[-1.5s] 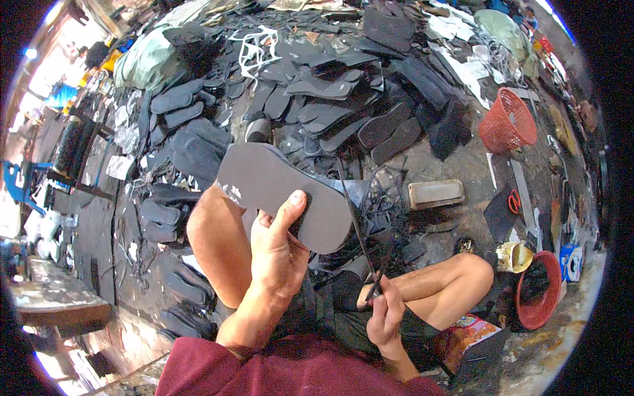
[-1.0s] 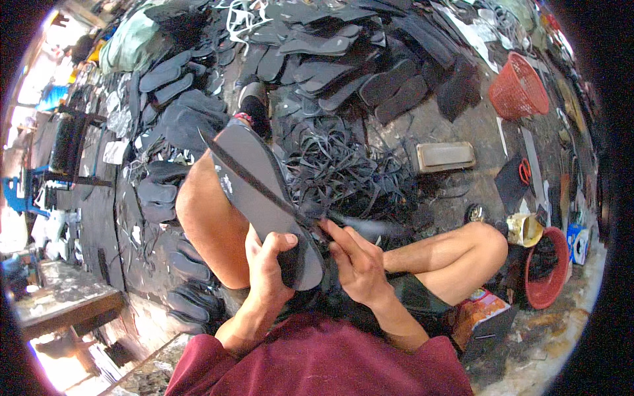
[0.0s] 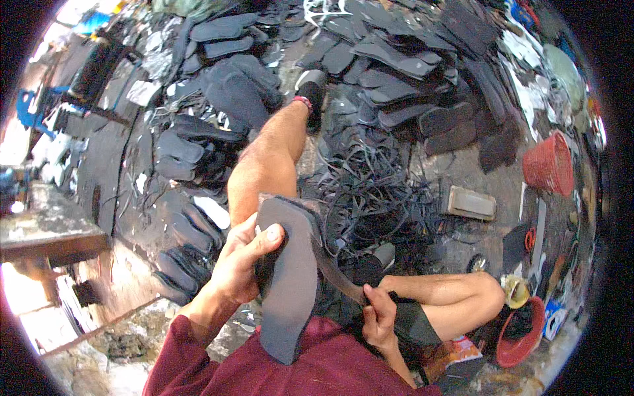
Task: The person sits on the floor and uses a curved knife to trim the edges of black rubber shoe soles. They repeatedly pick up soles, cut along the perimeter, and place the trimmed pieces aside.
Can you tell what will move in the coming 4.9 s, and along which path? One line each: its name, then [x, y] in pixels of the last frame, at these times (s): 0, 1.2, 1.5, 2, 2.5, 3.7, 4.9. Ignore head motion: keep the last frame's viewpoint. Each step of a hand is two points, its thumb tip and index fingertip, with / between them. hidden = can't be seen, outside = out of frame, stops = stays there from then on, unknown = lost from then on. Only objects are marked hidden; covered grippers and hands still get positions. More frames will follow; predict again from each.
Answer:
long curved knife: [339, 279] [413, 244] [382, 258] [330, 205] [468, 212] [470, 204] [514, 217]
black rubber sole: [287, 277] [324, 175] [299, 195] [281, 209] [345, 246] [182, 140] hidden
left hand: [274, 227]/[289, 216] [360, 200]/[365, 185] [350, 229]/[344, 210] [331, 269]/[325, 237] [383, 242]/[381, 208] [189, 150]/[167, 160] [384, 204]/[362, 175]
right hand: [361, 306]/[360, 287] [415, 268]/[433, 231] [405, 300]/[428, 268] [374, 249]/[379, 211] [417, 247]/[412, 237] [437, 220]/[436, 215] [485, 258]/[479, 247]

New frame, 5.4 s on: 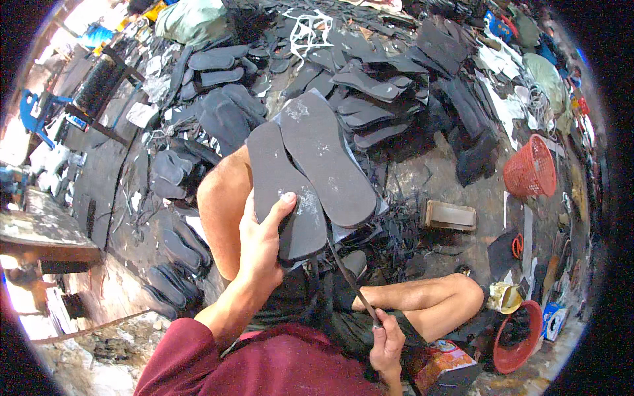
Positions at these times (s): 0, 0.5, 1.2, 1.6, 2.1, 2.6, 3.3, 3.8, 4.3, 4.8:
long curved knife: [355, 287] [342, 269] [324, 116] [336, 196] [299, 255] [227, 242] [361, 251] [308, 229] [276, 137] [283, 265]
black rubber sole: [285, 193] [280, 209] [299, 219] [278, 273] [253, 279] [257, 292] [307, 181] [290, 205] [285, 211] [252, 284]
black rubber sole: [329, 160] [334, 189] [369, 165] stops
left hand: [292, 197]/[279, 183] [292, 226]/[272, 205] [303, 242]/[291, 217] [281, 212]/[290, 215] [264, 232]/[274, 226] [290, 268]/[292, 261] [320, 206]/[306, 180] [299, 250]/[290, 208] [299, 263]/[291, 222] [233, 220]/[247, 218]
right hand: [375, 327]/[376, 311] [348, 281]/[345, 264] [343, 176]/[338, 160] [335, 290]/[349, 251] [336, 289]/[332, 268] [312, 244]/[290, 224] [374, 304]/[381, 283] [353, 284]/[353, 260] [320, 191]/[315, 169] [319, 299]/[315, 273]

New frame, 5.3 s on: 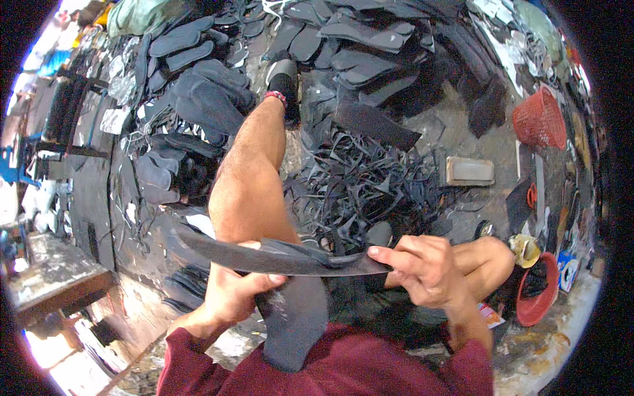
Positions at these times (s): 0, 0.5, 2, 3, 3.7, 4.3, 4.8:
long curved knife: [292, 263] [250, 272] [475, 178] [456, 99] [399, 80] [433, 140] [356, 266]
black rubber sole: [294, 307] [296, 308] [358, 297] [172, 301] [177, 290] hidden hidden
black rubber sole: [375, 124] [375, 124] [375, 124] [375, 124] [375, 124] [313, 217] [296, 275]
left hand: [280, 277]/[281, 261] [308, 292]/[312, 269] [367, 262]/[357, 265] [174, 285]/[164, 284] [188, 279]/[167, 286] [310, 328]/[277, 272] [256, 250]/[271, 233]
right hand: [389, 274]/[372, 248] [340, 258]/[303, 227] [448, 243]/[441, 204] [434, 113]/[433, 114] [401, 137]/[412, 124] [413, 195]/[425, 194] [397, 297]/[393, 281]

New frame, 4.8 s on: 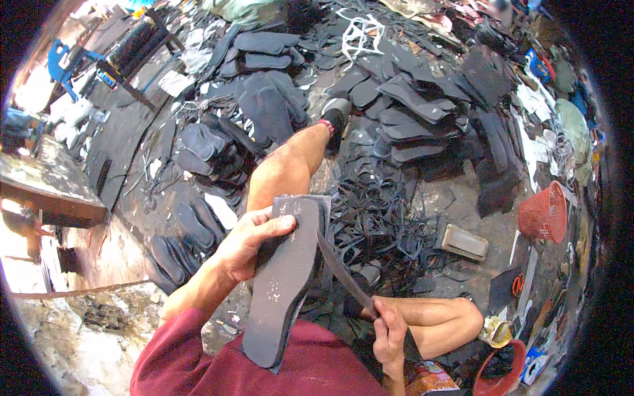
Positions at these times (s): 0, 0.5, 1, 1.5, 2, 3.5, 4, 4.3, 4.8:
long curved knife: [349, 280] [323, 213] [275, 214] [443, 180] [348, 244] [320, 255] [295, 233] [370, 167] [354, 260]
black rubber sole: [285, 282] [290, 288] [286, 307] [337, 186] [299, 204] [289, 291] [291, 305] [327, 164] [314, 192]
left hand: [290, 218]/[301, 215] [299, 225]/[306, 218] [315, 254]/[319, 243] [358, 194]/[356, 182] [339, 234]/[337, 209] [307, 236]/[318, 233] [315, 267]/[328, 251] [356, 239]/[353, 189] [340, 240]/[341, 220]
right hand: [374, 320]/[376, 302] [357, 274]/[356, 250] [351, 229]/[327, 205] [405, 276]/[413, 244] [383, 310]/[390, 288] [359, 294]/[362, 273] [374, 255]/[353, 231] [394, 274]/[410, 243] [383, 314]/[388, 295]

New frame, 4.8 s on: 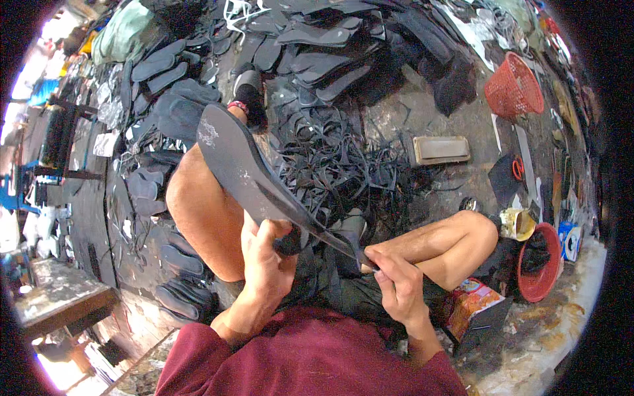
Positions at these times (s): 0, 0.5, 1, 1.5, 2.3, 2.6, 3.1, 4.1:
long curved knife: [315, 228] [240, 136] [346, 101] [435, 109] [473, 161] [432, 149] [454, 175] [456, 251]
black rubber sole: [248, 178] [253, 188] [283, 198] [164, 196] [197, 301] hidden hidden hidden
left hand: [279, 219]/[276, 196] [285, 244]/[277, 206] [281, 234]/[319, 230] [202, 246]/[170, 231] [150, 298]/[142, 297] [116, 162]/[107, 151] [306, 75]/[308, 58] [276, 124]/[259, 115]
right hand: [375, 269]/[368, 249] [298, 189]/[288, 165] [305, 157]/[316, 124] [433, 149]/[416, 119] [470, 185]/[471, 181] [431, 172]/[430, 175] [448, 179]/[461, 167] [452, 269]/[459, 240]

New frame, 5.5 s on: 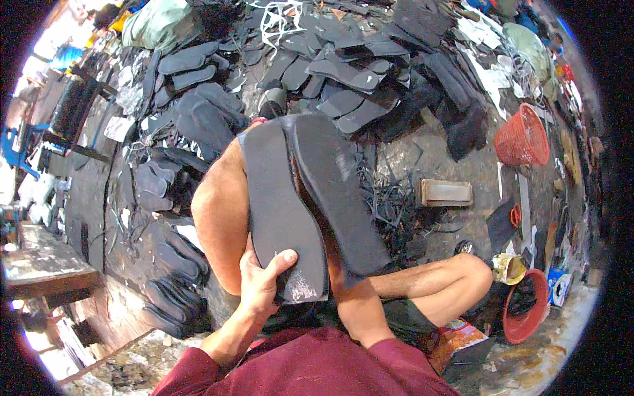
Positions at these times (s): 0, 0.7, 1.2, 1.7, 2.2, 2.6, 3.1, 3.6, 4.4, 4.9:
long curved knife: hidden [317, 240] [293, 235] [268, 221] [370, 189] [355, 255] [283, 149] [223, 187] [249, 244] [314, 151]
black rubber sole: [282, 210] [264, 301] [261, 286] [285, 296] [302, 174] [287, 190] [280, 207] [268, 281] [276, 292] [303, 296]
black rubber sole: [339, 196] [327, 158] [327, 158] [327, 158] [327, 158] [327, 158] [327, 158] [327, 158] [327, 158] hidden
left hand: [295, 253]/[276, 226] [268, 234]/[281, 228] [274, 243]/[280, 241] [271, 273]/[299, 244] [331, 191]/[316, 168] [315, 216]/[306, 193] [306, 266]/[297, 228] [237, 238]/[249, 219] [289, 267]/[293, 258] [264, 315]/[286, 247]
right hand: [305, 217]/[316, 183] [355, 289]/[355, 268] [346, 274]/[340, 253] [347, 227]/[322, 217] [386, 281]/[388, 246] [387, 306]/[386, 287] [326, 212]/[321, 187] [296, 246]/[284, 213] [328, 239]/[312, 201] [370, 260]/[358, 208]

